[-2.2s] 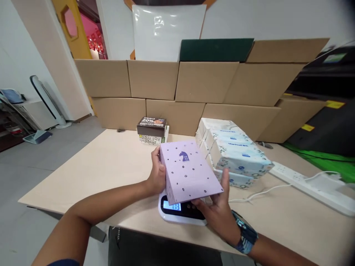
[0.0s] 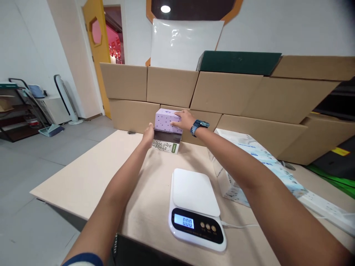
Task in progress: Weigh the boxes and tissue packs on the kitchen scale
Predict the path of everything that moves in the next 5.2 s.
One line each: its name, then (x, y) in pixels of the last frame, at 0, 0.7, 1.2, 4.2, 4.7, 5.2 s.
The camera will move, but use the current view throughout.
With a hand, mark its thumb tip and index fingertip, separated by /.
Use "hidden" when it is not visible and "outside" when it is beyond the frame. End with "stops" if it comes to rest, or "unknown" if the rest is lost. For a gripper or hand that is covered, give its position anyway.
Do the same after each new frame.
purple patterned box: (168, 121) (172, 121) (172, 121) hidden hidden (176, 119)
blue floral Manhua tissue pack: (279, 176) (279, 176) (279, 176) (279, 176) (279, 176) (200, 177)
left hand: (157, 123)/(156, 125) (162, 133)/(160, 127) (156, 131)/(154, 130) (172, 170)/(180, 167) unknown
right hand: (170, 123)/(174, 115) (176, 124)/(175, 115) (177, 124)/(175, 115) (260, 196)/(261, 223) (251, 202)/(254, 225) (214, 198)/(225, 197)

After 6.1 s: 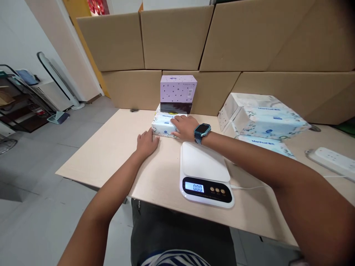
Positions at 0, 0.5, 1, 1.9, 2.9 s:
blue floral Manhua tissue pack: (267, 147) (267, 147) (302, 155) (215, 144) (216, 145)
left hand: (158, 137)/(155, 130) (171, 129)/(161, 116) (259, 124)/(283, 128) (189, 140)/(198, 136) (187, 137)/(193, 131)
right hand: (172, 132)/(172, 123) (270, 138)/(281, 121) outside/(334, 157) (246, 154)/(239, 162) (250, 155)/(239, 154)

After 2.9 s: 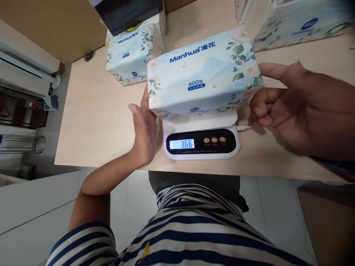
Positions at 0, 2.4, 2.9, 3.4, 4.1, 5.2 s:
blue floral Manhua tissue pack: (202, 75) hidden (111, 22) (117, 25) (106, 30) (113, 31)

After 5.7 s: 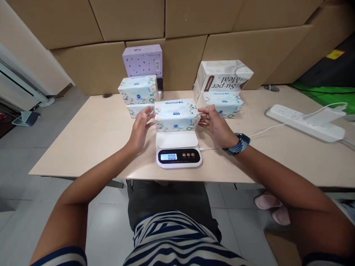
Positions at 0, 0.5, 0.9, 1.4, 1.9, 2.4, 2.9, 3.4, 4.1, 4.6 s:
blue floral Manhua tissue pack: (176, 115) (180, 118) (182, 117) (182, 117) (182, 117) (182, 117) (182, 117) (178, 117) (136, 119) (140, 118)
left hand: (145, 109)/(152, 106) (151, 127)/(154, 126) (144, 117)/(145, 118) (144, 116)/(145, 117) (141, 116)/(142, 116) (141, 114)/(141, 116) (140, 115)/(141, 116) (169, 145)/(159, 113) (123, 113)/(120, 113) (128, 114)/(125, 114)

